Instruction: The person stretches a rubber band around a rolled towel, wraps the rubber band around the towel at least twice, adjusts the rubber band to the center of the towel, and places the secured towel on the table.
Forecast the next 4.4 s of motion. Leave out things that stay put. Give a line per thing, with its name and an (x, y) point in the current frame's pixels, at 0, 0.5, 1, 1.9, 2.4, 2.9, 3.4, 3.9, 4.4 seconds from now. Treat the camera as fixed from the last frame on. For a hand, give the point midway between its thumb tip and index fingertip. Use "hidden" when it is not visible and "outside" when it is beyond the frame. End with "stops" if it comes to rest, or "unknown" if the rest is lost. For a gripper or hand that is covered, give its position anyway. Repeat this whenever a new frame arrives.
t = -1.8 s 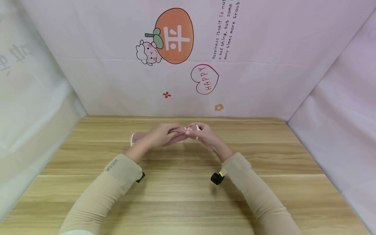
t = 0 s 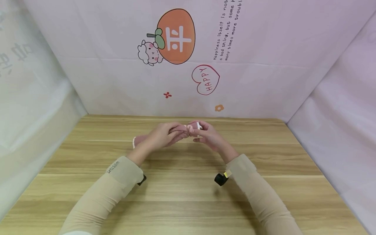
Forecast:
rolled pink towel: (167, 136) (169, 137) (173, 139) (175, 149) stops
thin rubber band: (188, 131) (190, 133) (192, 135) (192, 138) stops
left hand: (188, 130) (190, 136) (194, 138) (197, 137) (196, 139) (195, 139) (192, 142) (189, 144) (193, 142)
right hand: (194, 127) (198, 132) (201, 134) (203, 137) (204, 138) (205, 138) (207, 138) (207, 138) (204, 138)

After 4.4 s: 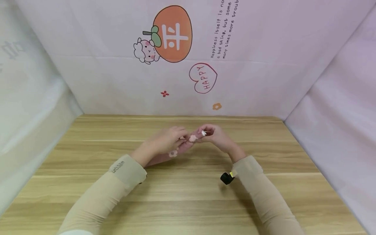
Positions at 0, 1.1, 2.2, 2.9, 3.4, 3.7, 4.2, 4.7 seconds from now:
rolled pink towel: (174, 149) (176, 142) (177, 149) (177, 149) (179, 149) (179, 151) (180, 147) (180, 143)
left hand: (190, 141) (191, 136) (198, 139) (196, 143) (193, 145) (194, 144) (198, 146) (192, 140)

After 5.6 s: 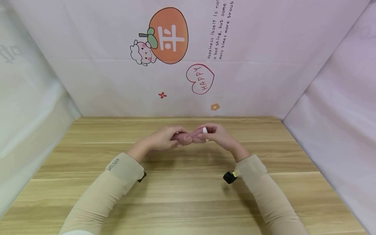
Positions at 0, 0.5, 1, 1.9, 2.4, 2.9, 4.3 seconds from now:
rolled pink towel: (176, 140) (177, 142) (177, 145) (176, 148) (175, 148) (176, 149) (179, 147)
left hand: (188, 139) (194, 138) (196, 141) (195, 138) (195, 141) (192, 146) (187, 145)

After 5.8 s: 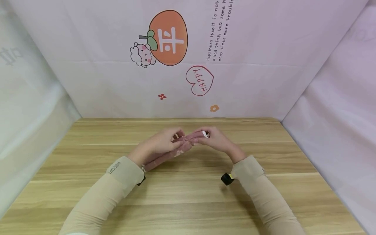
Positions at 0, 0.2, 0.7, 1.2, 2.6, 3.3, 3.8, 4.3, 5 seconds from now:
thin rubber band: (187, 140) (188, 140) (189, 142) (190, 143) (189, 142) (189, 143) (188, 143) (183, 147) (186, 145)
left hand: (188, 141) (191, 142) (193, 145) (192, 147) (191, 148) (194, 148) (192, 147) (186, 150) (189, 149)

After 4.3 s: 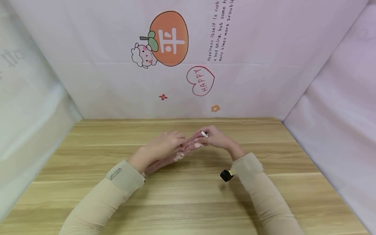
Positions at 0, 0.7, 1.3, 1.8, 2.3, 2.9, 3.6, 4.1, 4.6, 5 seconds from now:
rolled pink towel: (176, 153) (179, 149) (179, 147) (176, 144) (175, 146) (175, 151) (177, 153) stops
left hand: (187, 150) (190, 149) (189, 148) (184, 142) (184, 144) (187, 144) (191, 147) (190, 150) (189, 151) (187, 152)

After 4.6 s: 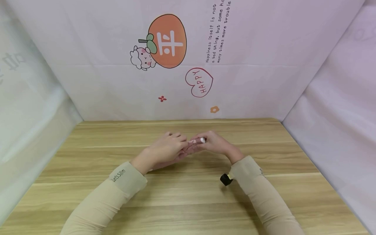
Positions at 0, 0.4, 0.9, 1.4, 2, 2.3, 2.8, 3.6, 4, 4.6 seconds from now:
left hand: (188, 152) (186, 153) (182, 153) (186, 151) (181, 147) (183, 148) (183, 149) (191, 150) (193, 154) (189, 157)

